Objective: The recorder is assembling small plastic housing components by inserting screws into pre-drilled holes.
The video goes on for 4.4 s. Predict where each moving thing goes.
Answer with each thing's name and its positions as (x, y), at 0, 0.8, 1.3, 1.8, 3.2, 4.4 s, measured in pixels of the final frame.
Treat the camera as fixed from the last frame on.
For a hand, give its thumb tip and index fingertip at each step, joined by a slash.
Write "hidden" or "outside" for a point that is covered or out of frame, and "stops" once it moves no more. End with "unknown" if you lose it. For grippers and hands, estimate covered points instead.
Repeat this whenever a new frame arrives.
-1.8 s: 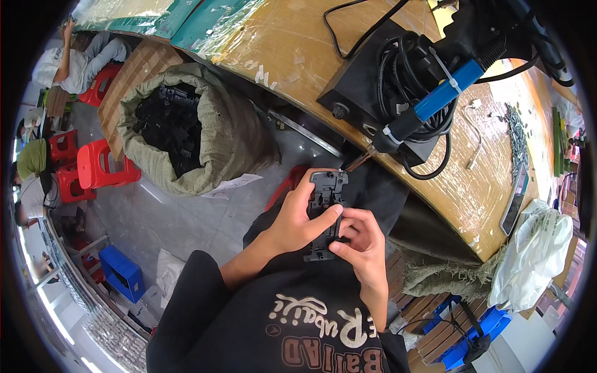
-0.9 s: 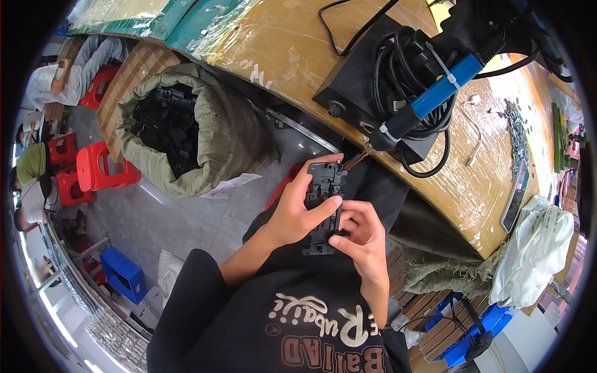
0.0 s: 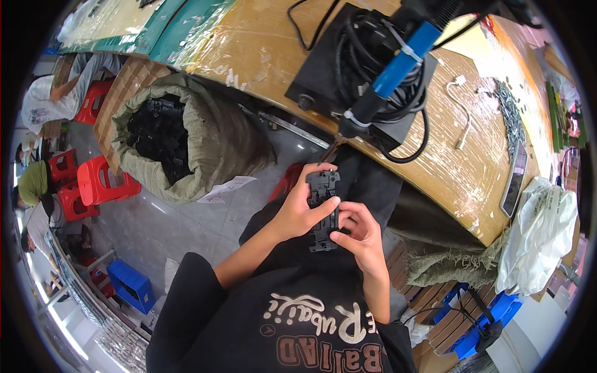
black plastic housing: hidden hidden hidden hidden (468, 172) (441, 184)
small metal screw: hidden hidden hidden hidden (505, 150) (472, 177)
left hand: (334, 201)/(329, 167) (152, 131)/(146, 132) (166, 133)/(165, 132) (178, 141)/(165, 135) (461, 191)/(461, 171) (464, 193)/(452, 182)
right hand: (332, 237)/(339, 208) (455, 267)/(461, 268) (491, 257)/(499, 256) (489, 105)/(492, 98) (507, 155)/(506, 146) (474, 181)/(476, 178)

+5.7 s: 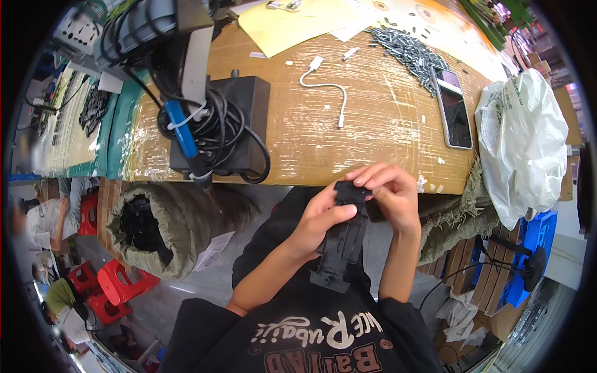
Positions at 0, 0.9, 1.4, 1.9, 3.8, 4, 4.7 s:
black plastic housing: (343, 235) (247, 248) (247, 247) (246, 247) (238, 242) stops
left hand: (353, 206)/(365, 191) (240, 231)/(236, 221) (241, 231)/(237, 222) (239, 230)/(236, 220) (231, 224)/(229, 217) stops
right hand: (368, 190)/(367, 187) (265, 252)/(260, 238) (265, 253)/(261, 239) (263, 252)/(259, 238) (255, 248)/(251, 233) stops

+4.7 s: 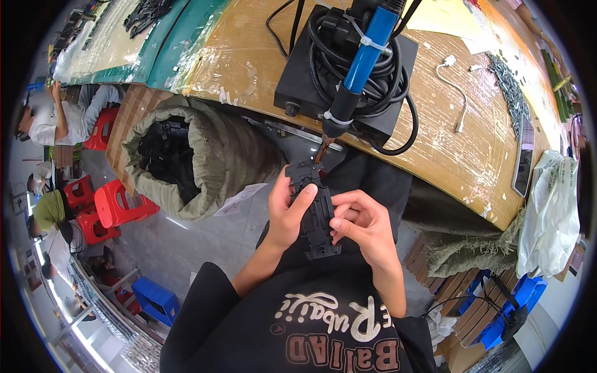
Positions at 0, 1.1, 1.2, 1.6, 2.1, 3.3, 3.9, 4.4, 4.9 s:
black plastic housing: (313, 210) (483, 280) (473, 271) hidden hidden hidden hidden hidden hidden
small metal screw: hidden hidden hidden hidden hidden hidden (484, 107) (495, 118) (485, 129)
left hand: (312, 186)/(311, 175) (178, 156)/(167, 148) (179, 150)/(172, 138) (185, 154)/(177, 150) (155, 155)/(153, 158) (469, 162)/(460, 148) (464, 167)/(453, 137) (464, 169)/(454, 139) (465, 172)/(462, 141)
right hand: (333, 222)/(332, 203) (474, 277)/(481, 276) (471, 276)/(475, 277) (459, 243)/(466, 244) (468, 241)/(477, 237) (498, 94)/(495, 84) (486, 115)/(490, 115) (496, 124)/(497, 115) (489, 132)/(488, 126)

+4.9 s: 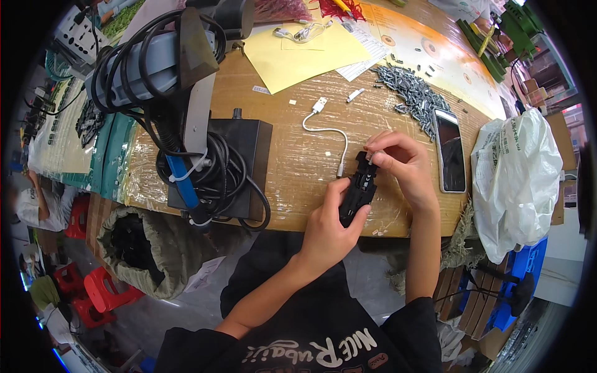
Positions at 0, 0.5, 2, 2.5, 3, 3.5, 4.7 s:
black plastic housing: (359, 188) (358, 190) (272, 280) (241, 278) (241, 284) (240, 281) (238, 277)
left hand: (365, 208)/(349, 181) (365, 211)/(350, 186) (275, 268)/(273, 252) (239, 265)/(228, 246) (242, 271)/(230, 251) (239, 271)/(227, 251) (239, 266)/(225, 245)
right hand: (375, 159)/(373, 153) (371, 162)/(375, 159) (283, 252)/(281, 243) (258, 284)/(251, 271) (259, 297)/(252, 278) (257, 294)/(252, 276) (255, 291)/(250, 270)

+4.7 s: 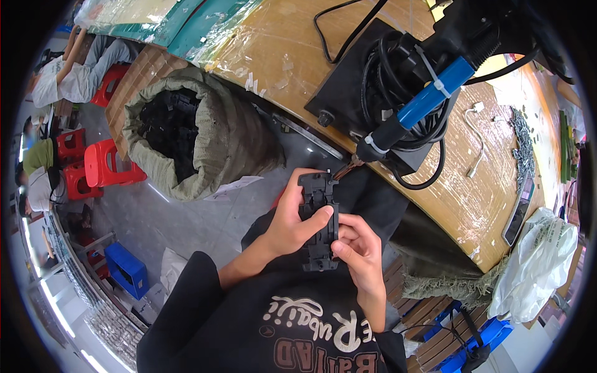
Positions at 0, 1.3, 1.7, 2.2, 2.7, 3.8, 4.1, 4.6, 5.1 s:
black plastic housing: (319, 220) (318, 219) (318, 215) (319, 217) (320, 214) (451, 315) hidden hidden hidden
left hand: (329, 209)/(322, 177) (329, 215)/(324, 184) (328, 210)/(323, 180) (329, 210)/(323, 180) (331, 206)/(324, 179) (257, 140)/(255, 139) (177, 122)/(177, 123) (179, 139)/(172, 131) (194, 145)/(193, 132)
right hand: (333, 244)/(333, 217) (330, 241)/(330, 217) (331, 239)/(330, 214) (332, 238)/(331, 214) (332, 235)/(332, 212) (445, 314)/(443, 317) (431, 273)/(437, 273) (469, 307)/(473, 308) (519, 184)/(534, 175)

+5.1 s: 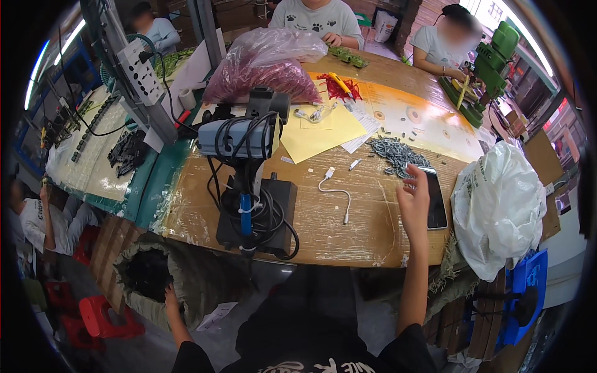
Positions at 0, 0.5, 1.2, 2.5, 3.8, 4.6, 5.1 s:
black plastic housing: hidden hidden hidden (353, 230) (373, 249) (369, 251) (368, 251)
small metal screw: hidden hidden hidden (377, 206) (388, 232) (381, 236) hidden
left hand: (175, 292)/(170, 282) (179, 291)/(170, 290) (174, 300)/(163, 287) (360, 243)/(346, 215) (368, 260)/(375, 236) stops
right hand: (403, 187)/(412, 169) (396, 179)/(396, 174) (388, 183)/(393, 179) (382, 211)/(380, 204) (394, 232)/(396, 229) (387, 236)/(390, 233) (381, 234)/(386, 232)

